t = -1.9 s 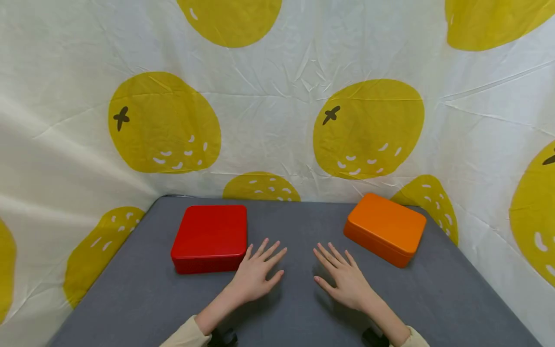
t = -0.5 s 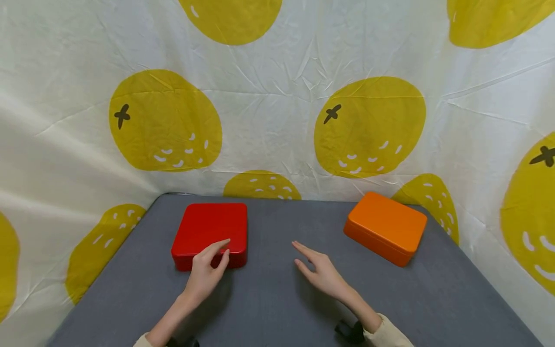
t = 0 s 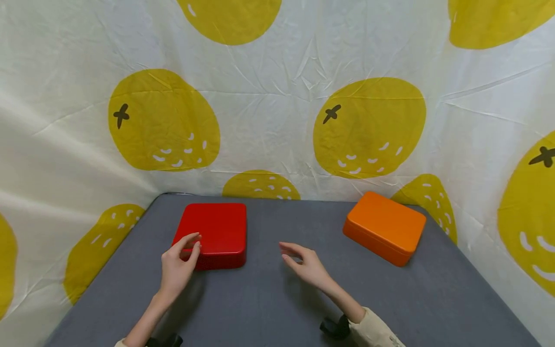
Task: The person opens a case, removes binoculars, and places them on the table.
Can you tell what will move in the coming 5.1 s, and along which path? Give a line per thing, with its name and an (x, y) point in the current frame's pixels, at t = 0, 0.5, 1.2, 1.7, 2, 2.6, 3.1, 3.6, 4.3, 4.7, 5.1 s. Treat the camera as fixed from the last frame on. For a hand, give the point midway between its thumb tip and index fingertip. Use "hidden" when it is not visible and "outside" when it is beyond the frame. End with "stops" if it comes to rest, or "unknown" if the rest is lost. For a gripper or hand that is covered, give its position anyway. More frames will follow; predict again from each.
red tin lid: (210, 229) (210, 229) (210, 229) (210, 229) (210, 229) (212, 229) (212, 229) (213, 228) (213, 225) (217, 225) (225, 224)
left hand: (203, 241) (176, 236) (171, 238) (173, 239) (173, 239) (179, 243) (179, 245) (178, 245) (177, 241) (183, 241) (191, 242)
right hand: (285, 252) (276, 249) (262, 245) (255, 244) (252, 244) (250, 245) (249, 245) (250, 245) (251, 241) (256, 242) (265, 243)

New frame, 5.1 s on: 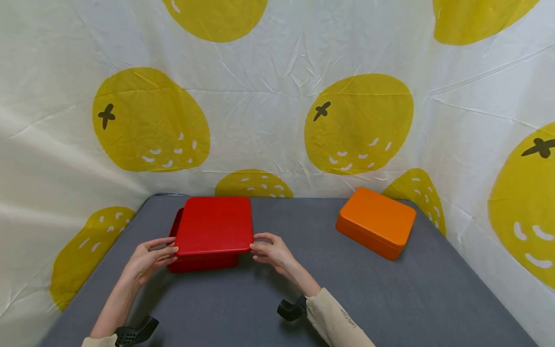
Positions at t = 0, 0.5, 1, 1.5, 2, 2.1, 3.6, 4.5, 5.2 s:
red tin lid: (215, 225) (225, 226) (238, 226) (249, 225) (264, 218) (265, 216) (283, 218) stops
left hand: (180, 243) (189, 243) (202, 243) (214, 240) (229, 231) (230, 229) (244, 222) (249, 223) (248, 221)
right hand: (256, 243) (267, 246) (280, 244) (292, 243) (307, 237) (309, 235) (322, 227) stops

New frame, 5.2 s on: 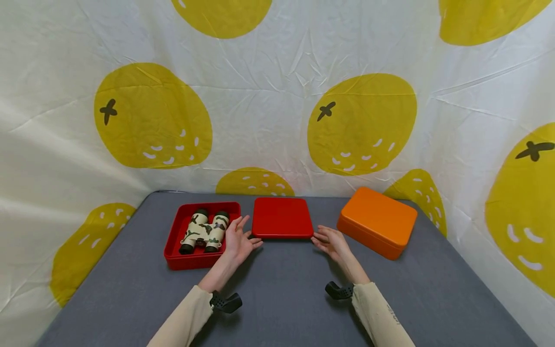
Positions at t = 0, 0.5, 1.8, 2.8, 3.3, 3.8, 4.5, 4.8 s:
left hand: (250, 218) (251, 219) (238, 229) (204, 233) (184, 231) (166, 231) (183, 232) (189, 235)
right hand: (326, 229) (326, 230) (316, 237) (297, 240) (281, 242) (265, 243) (243, 243) (237, 242)

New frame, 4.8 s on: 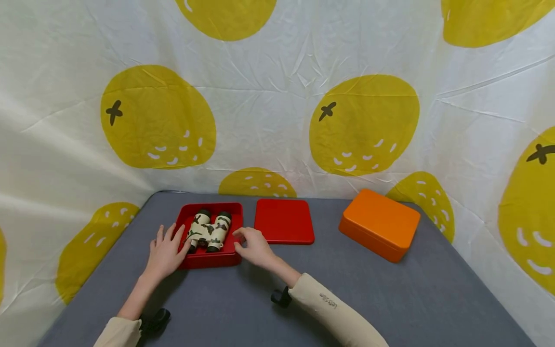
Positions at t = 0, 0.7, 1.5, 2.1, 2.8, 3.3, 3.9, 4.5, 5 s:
camouflage binoculars: (208, 230) (208, 230) (208, 230) (211, 231) (217, 234) (218, 233) (220, 231) (219, 226) (224, 222)
right hand: (238, 242) (228, 236) (217, 233) (213, 235) (215, 239) (218, 238) (217, 237) (216, 229) (221, 225)

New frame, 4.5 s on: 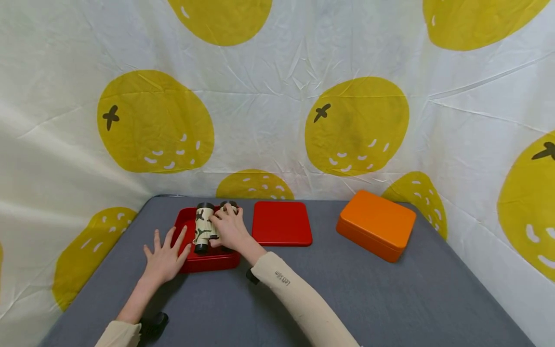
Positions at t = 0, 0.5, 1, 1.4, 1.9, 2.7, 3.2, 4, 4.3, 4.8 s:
camouflage binoculars: (216, 227) (221, 223) (228, 224) (239, 229) (254, 244) (259, 263) (264, 266) stops
right hand: (213, 231) (218, 226) (225, 227) (236, 232) (250, 246) (257, 265) (264, 269) stops

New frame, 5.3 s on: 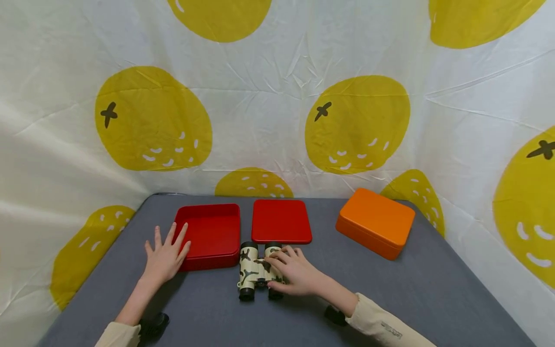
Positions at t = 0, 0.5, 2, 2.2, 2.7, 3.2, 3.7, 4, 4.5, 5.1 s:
left hand: (192, 235) (198, 239) (287, 243) (304, 244) (324, 236) (332, 234) (332, 227) (333, 228) (340, 225) (338, 212)
right hand: (270, 274) (285, 272) (362, 260) (375, 257) (396, 251) (420, 240) (419, 236) (416, 238) (412, 239) (411, 241)

